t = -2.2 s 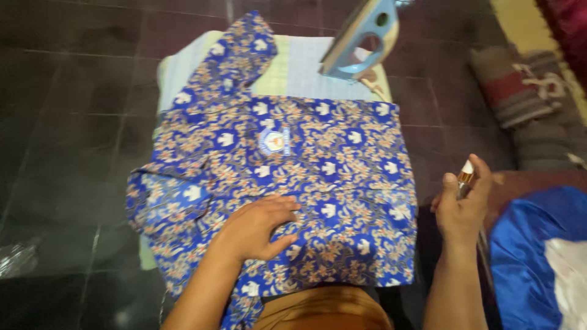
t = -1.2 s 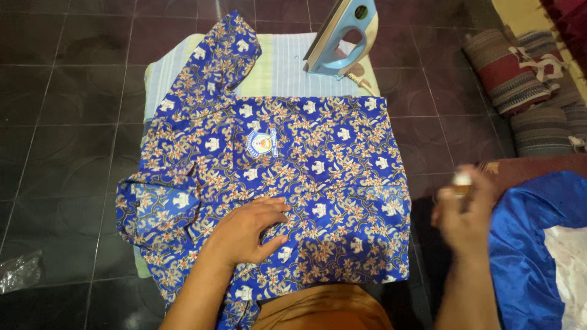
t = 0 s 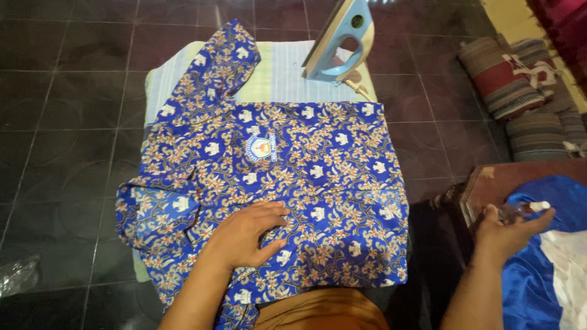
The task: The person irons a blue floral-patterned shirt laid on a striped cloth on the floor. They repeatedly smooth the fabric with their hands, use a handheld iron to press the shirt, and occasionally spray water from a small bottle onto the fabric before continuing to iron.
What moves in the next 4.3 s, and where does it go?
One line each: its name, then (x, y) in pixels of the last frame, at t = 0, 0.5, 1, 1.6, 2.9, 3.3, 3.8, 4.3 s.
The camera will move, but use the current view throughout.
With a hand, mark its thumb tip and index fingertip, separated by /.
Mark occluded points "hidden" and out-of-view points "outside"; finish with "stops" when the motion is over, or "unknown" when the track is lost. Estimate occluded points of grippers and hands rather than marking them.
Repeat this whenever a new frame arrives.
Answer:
blue and white iron: (341, 46) (341, 46) (340, 45) (534, 158) (318, 164) (330, 160) (356, 156) (315, 139)
left hand: (283, 244)/(284, 225) (281, 244)/(282, 225) (277, 243)/(280, 224) (280, 244)/(282, 226) (265, 199)/(239, 169) (265, 199)/(239, 168) (266, 196)/(241, 170) (278, 165)/(252, 132)
right hand: (486, 211)/(549, 214) (468, 174)/(488, 170) (353, 49)/(359, 35) (537, 128)/(552, 121) (314, 170)/(331, 148) (324, 161)/(341, 136) (347, 143)/(373, 129) (302, 131)/(323, 118)

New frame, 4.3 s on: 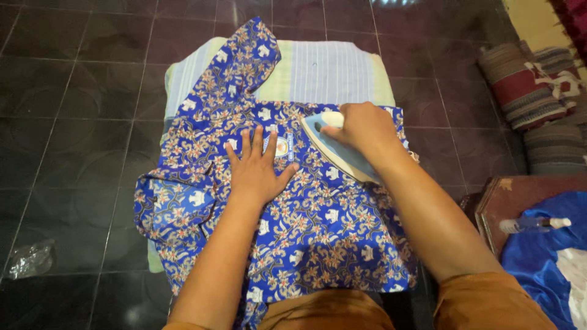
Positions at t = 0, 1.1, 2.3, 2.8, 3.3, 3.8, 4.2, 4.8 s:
blue and white iron: (342, 145) (340, 147) (402, 136) (425, 146) (372, 147) (383, 159) (396, 168) (411, 178)
left hand: (296, 166)/(271, 131) (284, 131)/(274, 104) (284, 133)/(269, 107) stops
right hand: (323, 133)/(345, 121) (320, 139)/(339, 121) (387, 122)/(411, 119) (413, 129)/(436, 131) (353, 146)/(367, 125) (372, 171)/(386, 153) (384, 183)/(397, 164) (394, 189)/(408, 170)

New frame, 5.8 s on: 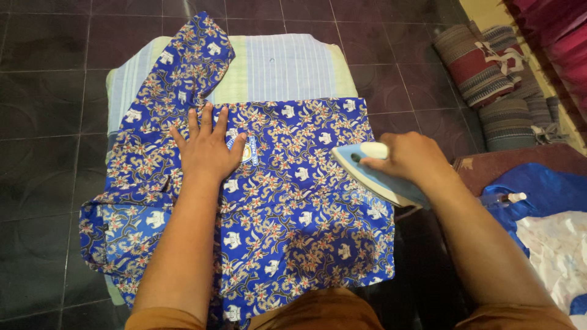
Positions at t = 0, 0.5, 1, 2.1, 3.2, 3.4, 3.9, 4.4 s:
blue and white iron: (378, 172) (363, 162) (354, 137) (348, 164) (266, 180) (278, 177) (259, 185) (259, 188)
left hand: (243, 136)/(223, 108) (244, 136)/(223, 109) (243, 136)/(223, 109) (233, 139)/(220, 116) (207, 203)/(174, 174) (194, 200)/(174, 174) (183, 207)/(168, 171) (183, 206)/(168, 171)
right hand: (362, 164)/(382, 152) (347, 156)/(373, 141) (338, 127)/(359, 112) (337, 164)/(354, 139) (257, 193)/(266, 166) (274, 192)/(277, 164) (251, 200)/(259, 172) (256, 209)/(260, 177)

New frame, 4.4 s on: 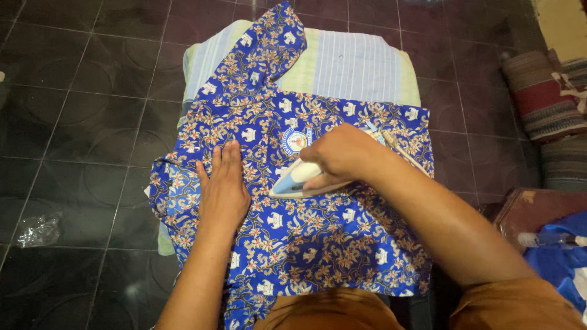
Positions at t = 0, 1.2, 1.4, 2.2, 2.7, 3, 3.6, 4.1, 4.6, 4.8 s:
blue and white iron: (315, 175) (379, 154) (380, 156) (411, 151) (420, 164) (430, 164) (502, 179) (338, 135) (325, 125) (324, 120)
right hand: (308, 193)/(316, 165) (381, 188)/(377, 158) (378, 194)/(372, 164) (411, 181)/(406, 150) (418, 198)/(411, 165) (432, 194)/(421, 163) (491, 166)/(510, 152) (319, 128)/(338, 112) (308, 116)/(328, 100) (308, 106)/(332, 94)

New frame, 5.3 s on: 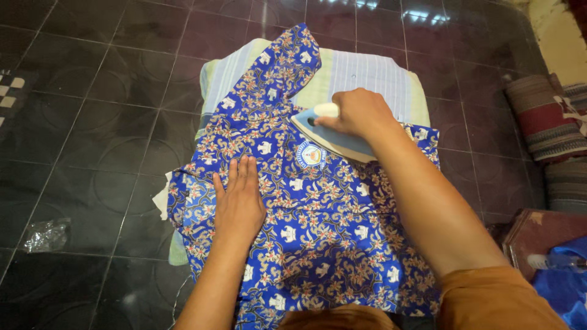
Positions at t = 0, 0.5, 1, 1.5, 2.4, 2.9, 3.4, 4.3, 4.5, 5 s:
blue and white iron: (333, 133) (347, 132) (366, 141) (383, 151) (325, 157) (356, 163) (347, 183) (283, 151) (282, 155) (260, 172)
left hand: (253, 188)/(249, 158) (278, 189)/(250, 160) (286, 194)/(249, 160) (284, 195)/(249, 160) (283, 195)/(246, 159) (282, 194)/(246, 159) (274, 188)/(245, 159) (199, 179)/(205, 167) (195, 177)/(201, 172) (190, 175)/(192, 174)
right hand: (318, 124)/(336, 110) (330, 117)/(353, 108) (348, 131)/(373, 119) (365, 141)/(386, 130) (311, 160)/(326, 137) (342, 157)/(360, 142) (340, 193)/(353, 171) (265, 144)/(283, 125) (266, 149)/(281, 129) (247, 177)/(260, 152)

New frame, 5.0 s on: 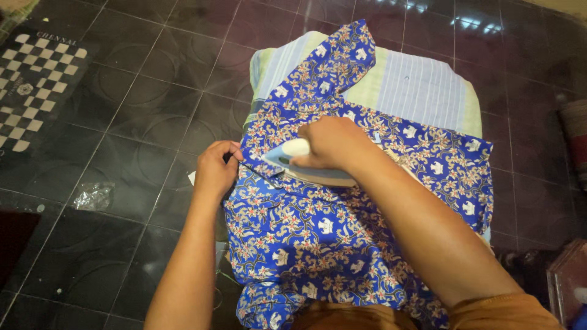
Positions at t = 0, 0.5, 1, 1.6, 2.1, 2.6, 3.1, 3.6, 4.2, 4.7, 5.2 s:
blue and white iron: (307, 160) (297, 153) (290, 145) (290, 137) (285, 143) (287, 145) (282, 149) (287, 153) (290, 156) (317, 157) (309, 154)
left hand: (236, 155)/(238, 155) (229, 155)/(232, 146) (229, 153)/(230, 151) (226, 157)/(231, 154) (225, 157)/(227, 152) (224, 156)/(226, 152) (228, 155)/(226, 153) (228, 154)/(231, 148) (259, 176)/(260, 169) (255, 176)/(256, 170) (255, 172)/(252, 169)
right hand: (294, 164)/(309, 141) (281, 154)/(298, 135) (277, 146)/(292, 125) (276, 132)/(293, 115) (273, 142)/(289, 125) (274, 143)/(291, 125) (267, 149)/(284, 131) (271, 145)/(292, 133) (273, 147)/(291, 133) (311, 173)/(314, 145) (300, 172)/(305, 143)

